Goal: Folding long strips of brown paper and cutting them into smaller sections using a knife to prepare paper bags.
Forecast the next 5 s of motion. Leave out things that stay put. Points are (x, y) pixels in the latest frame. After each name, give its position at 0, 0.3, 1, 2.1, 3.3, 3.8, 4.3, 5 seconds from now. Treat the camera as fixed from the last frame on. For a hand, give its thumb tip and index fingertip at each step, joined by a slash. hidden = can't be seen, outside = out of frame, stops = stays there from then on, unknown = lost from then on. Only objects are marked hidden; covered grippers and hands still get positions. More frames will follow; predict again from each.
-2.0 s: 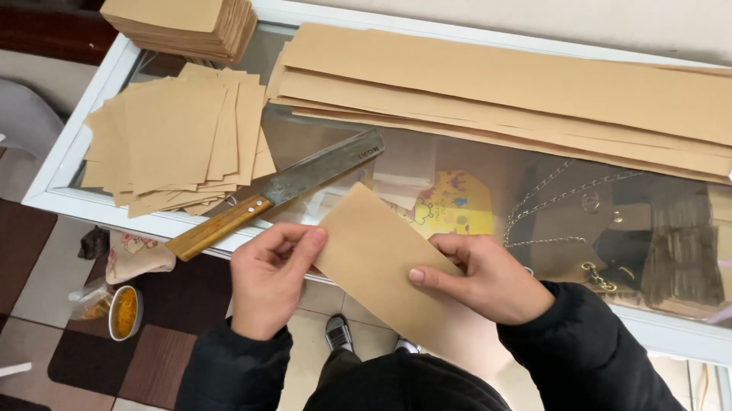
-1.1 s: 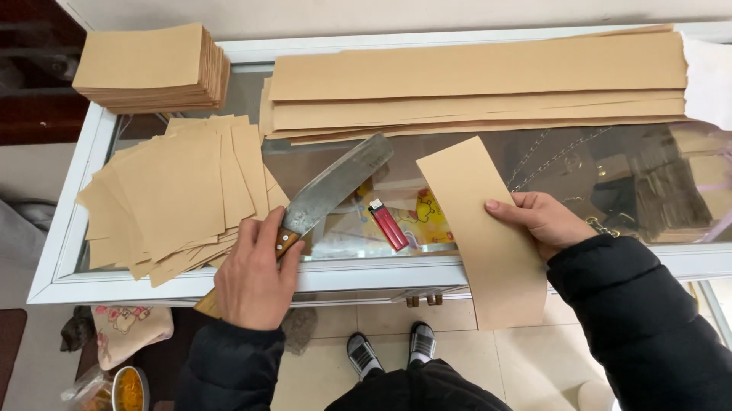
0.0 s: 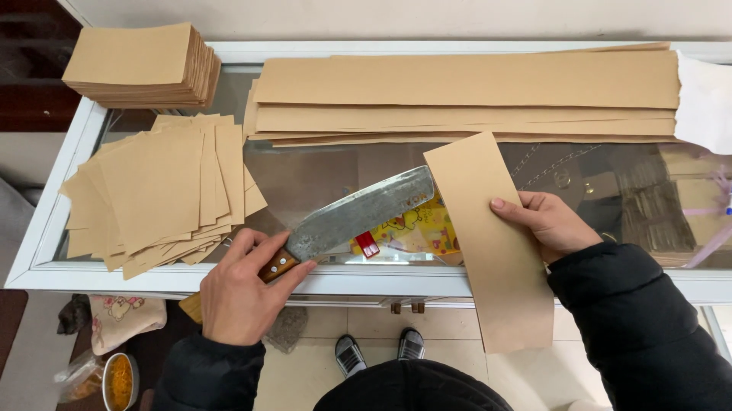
wooden-handled knife: (313, 237) (322, 238) (370, 225) (365, 232) (326, 239) (361, 235) (333, 240) (354, 237)
brown paper strip: (494, 240) (486, 241) (452, 248) (449, 246) (475, 250) (439, 255) (466, 257) (454, 264)
left hand: (313, 265)/(290, 236) (323, 264)/(300, 232) (372, 252)/(348, 218) (364, 253)/(344, 221) (324, 267)/(302, 232) (369, 255)/(350, 219) (332, 267)/(310, 233) (352, 264)/(331, 230)
right hand: (496, 203)/(487, 211) (485, 210)/(480, 217) (443, 239)/(450, 244) (454, 237)/(443, 245) (475, 235)/(466, 243) (446, 251)/(443, 261) (472, 247)/(465, 258) (463, 260)/(458, 270)

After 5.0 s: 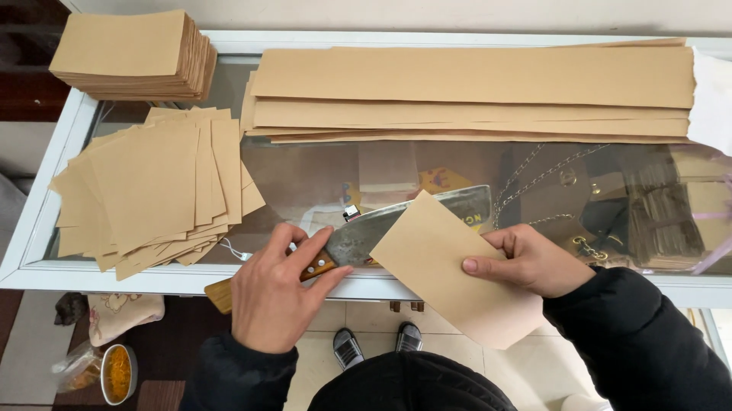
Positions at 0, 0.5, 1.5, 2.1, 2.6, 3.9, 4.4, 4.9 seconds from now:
wooden-handled knife: (352, 242) (279, 221) (263, 224) stops
brown paper strip: (455, 269) (508, 258) (493, 217) (405, 210) (402, 218) (436, 219) (433, 223) (432, 226)
red lighter: (357, 224) (357, 224) (327, 232) hidden hidden (317, 224) stops
left hand: (349, 269)/(328, 234) (285, 247)/(256, 218) (356, 243)/(343, 217) (313, 209)/(313, 210) (374, 223)/(361, 173) (410, 236)/(404, 194) (389, 238)/(387, 199) (389, 239)/(388, 202)
right hand: (464, 266)/(459, 276) (495, 238)/(488, 231) (486, 174)/(479, 172) (512, 231)/(509, 226) (488, 225)/(492, 243) (478, 224)/(499, 240) (483, 231)/(490, 246) (484, 232)/(490, 247)

